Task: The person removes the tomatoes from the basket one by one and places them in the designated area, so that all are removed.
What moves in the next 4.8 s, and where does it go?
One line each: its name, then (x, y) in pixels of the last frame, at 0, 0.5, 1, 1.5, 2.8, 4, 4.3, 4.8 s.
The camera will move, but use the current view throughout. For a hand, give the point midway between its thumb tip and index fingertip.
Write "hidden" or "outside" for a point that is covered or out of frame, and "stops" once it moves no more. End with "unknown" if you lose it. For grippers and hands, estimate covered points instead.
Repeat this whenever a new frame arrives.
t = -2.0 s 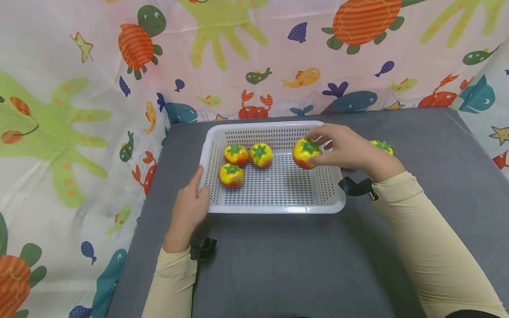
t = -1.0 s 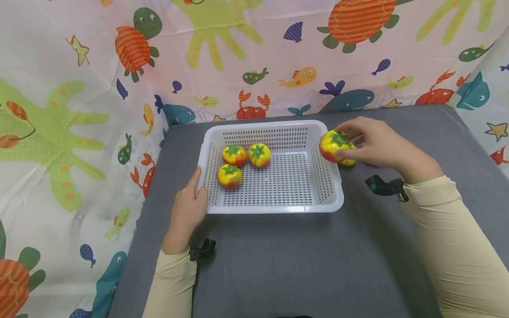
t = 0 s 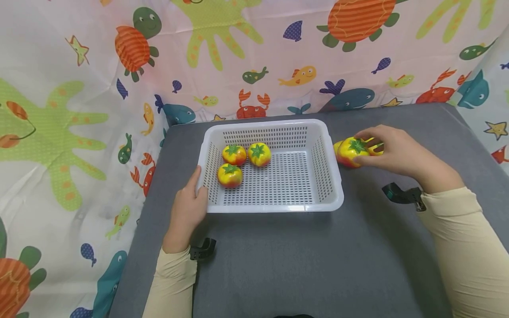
yellow-red toy tomato: (352, 153) (353, 164) (351, 172) stops
right hand: (353, 150) (353, 163) (351, 172) (349, 173) (353, 171) (341, 150) (334, 148) (322, 146)

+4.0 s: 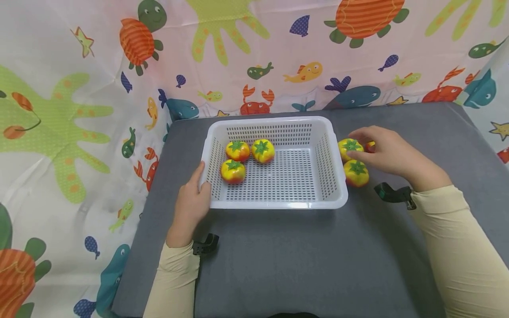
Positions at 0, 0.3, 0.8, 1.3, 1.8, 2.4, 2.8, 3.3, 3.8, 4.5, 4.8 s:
right hand: (346, 148) (339, 146) (327, 143) (311, 143) (305, 143) (290, 145) (281, 144) (275, 142) (270, 141) (263, 143) (263, 146)

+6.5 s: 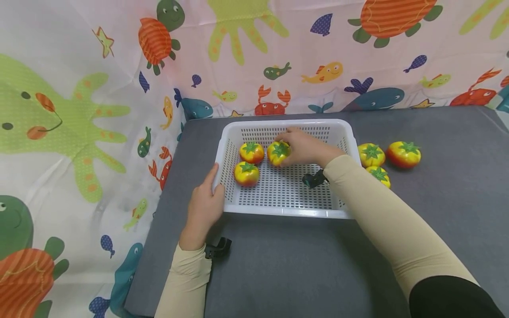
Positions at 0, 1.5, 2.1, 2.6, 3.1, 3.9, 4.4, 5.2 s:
yellow-red toy tomato: (279, 153) (284, 158) (290, 157) (299, 158) (310, 160) (332, 158) (345, 155) (364, 153)
right hand: (278, 155) (283, 158) (287, 158) (297, 160) (308, 161) (330, 160) (343, 157) (363, 155)

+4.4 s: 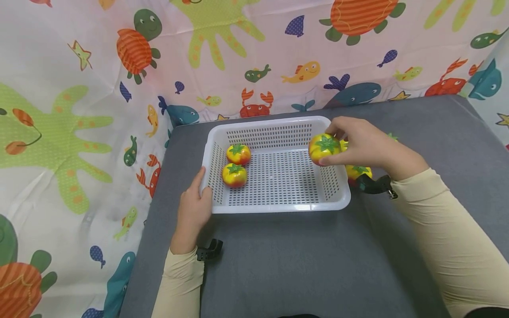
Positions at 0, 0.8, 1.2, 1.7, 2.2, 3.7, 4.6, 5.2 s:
yellow-red toy tomato: (324, 149) (344, 146) (353, 146) (366, 149) (377, 155) (392, 169) (391, 170) (387, 172)
right hand: (324, 151) (342, 148) (352, 147) (365, 148) (374, 152) (388, 169) (387, 171) (392, 170)

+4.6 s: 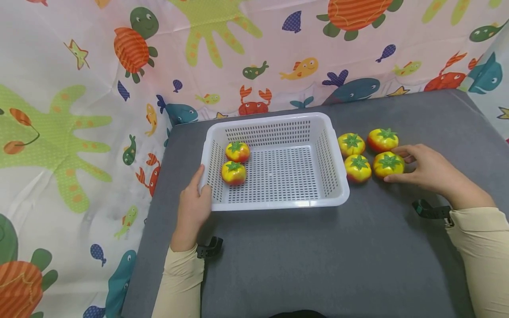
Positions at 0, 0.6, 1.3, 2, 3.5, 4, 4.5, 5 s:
right hand: (386, 167) (391, 166) (385, 154) (367, 147) (315, 138) (294, 142) (275, 148) (264, 152)

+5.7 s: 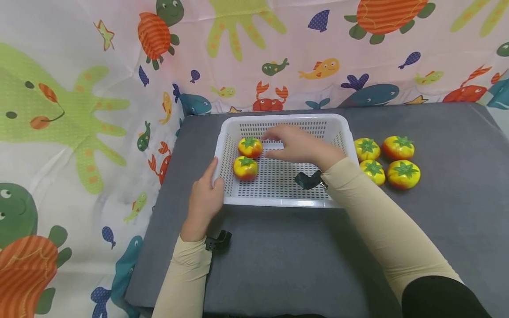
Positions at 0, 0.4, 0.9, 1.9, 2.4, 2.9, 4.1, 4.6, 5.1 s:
yellow-red toy tomato: (246, 168) (246, 168) (246, 168) (245, 168) (244, 169) (244, 171) (251, 169) (258, 170) (269, 170)
right hand: (265, 150) (256, 151) (249, 154) (247, 165) (245, 168) (245, 171) (253, 168) (260, 168) (271, 168)

